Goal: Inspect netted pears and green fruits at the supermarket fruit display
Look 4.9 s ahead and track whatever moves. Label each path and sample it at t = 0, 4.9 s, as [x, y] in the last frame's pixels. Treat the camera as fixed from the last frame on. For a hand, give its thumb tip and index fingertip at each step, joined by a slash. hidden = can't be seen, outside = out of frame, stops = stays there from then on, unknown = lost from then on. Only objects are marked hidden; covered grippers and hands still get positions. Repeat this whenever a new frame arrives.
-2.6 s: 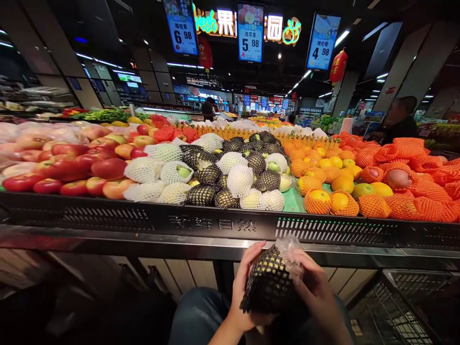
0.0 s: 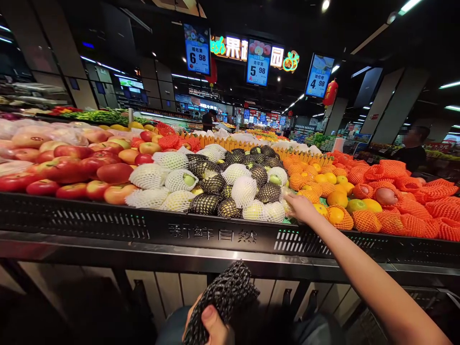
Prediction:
white foam net sleeve: [244, 190] [278, 283]
pale pear in clear plastic wrap: [244, 190] [280, 274]
left hand: [210, 296]/[212, 305] [287, 289]/[270, 263]
right hand: [290, 214]/[285, 200] [362, 265]/[354, 232]

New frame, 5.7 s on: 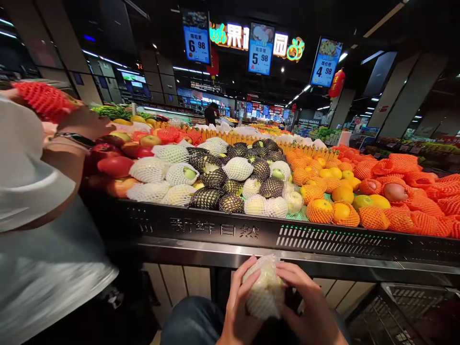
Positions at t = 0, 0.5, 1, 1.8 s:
white foam net sleeve: [263, 293] [287, 301] [246, 274] [250, 292]
pale pear in clear plastic wrap: [264, 284] [287, 296] [299, 262] [316, 216]
left hand: [267, 293]/[260, 275] [278, 299]/[278, 274] [243, 276]/[256, 268] [268, 284]/[264, 260]
right hand: [280, 296]/[273, 273] [286, 313]/[277, 272] unknown

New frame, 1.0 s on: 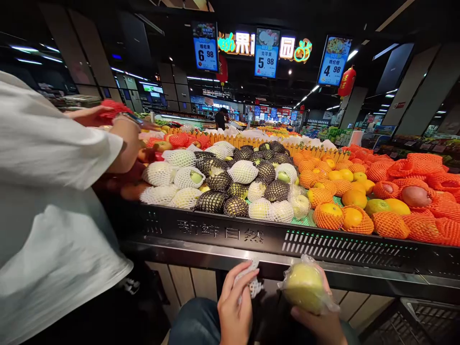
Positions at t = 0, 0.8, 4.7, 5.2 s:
white foam net sleeve: [249, 281] [254, 301] hidden hidden
pale pear in clear plastic wrap: [305, 272] [324, 221] [304, 184] [304, 184]
left hand: [246, 283]/[259, 275] [273, 293]/[268, 267] unknown

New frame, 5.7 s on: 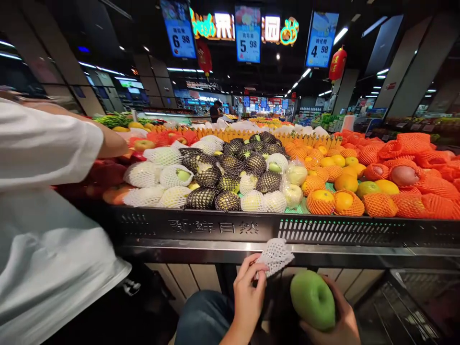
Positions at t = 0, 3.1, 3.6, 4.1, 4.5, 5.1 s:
large green apple: [313, 299] [242, 183] stops
white foam net sleeve: [275, 201] [274, 201] [272, 202] [276, 200] [266, 214] [299, 270]
yellowish pear in clear plastic wrap: [275, 201] [274, 201] [272, 202] [276, 200] [263, 215] [296, 273]
left hand: [264, 267]/[270, 271] [280, 206]/[265, 197] [281, 203]/[266, 192] [283, 206]/[268, 193] [282, 224]/[254, 209] [307, 284]/[287, 261]

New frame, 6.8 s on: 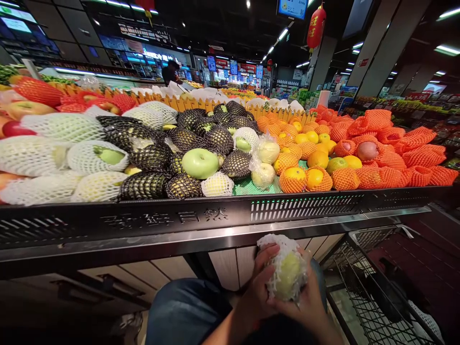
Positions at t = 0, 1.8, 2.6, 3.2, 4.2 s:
yellowish pear in clear plastic wrap: [287, 271] [248, 178] [252, 181] [246, 183] [264, 174]
pear in black foam net: [218, 141] [218, 141] [218, 141] [221, 140] [229, 180]
left hand: [284, 304]/[274, 271] [257, 183]/[238, 178] [256, 198]/[247, 172] [231, 150]/[219, 129] [224, 185]/[209, 166]
right hand: [273, 300]/[296, 249] [357, 247]/[383, 250] [274, 182]/[265, 170] [238, 195]/[249, 173] [270, 194]/[274, 176]

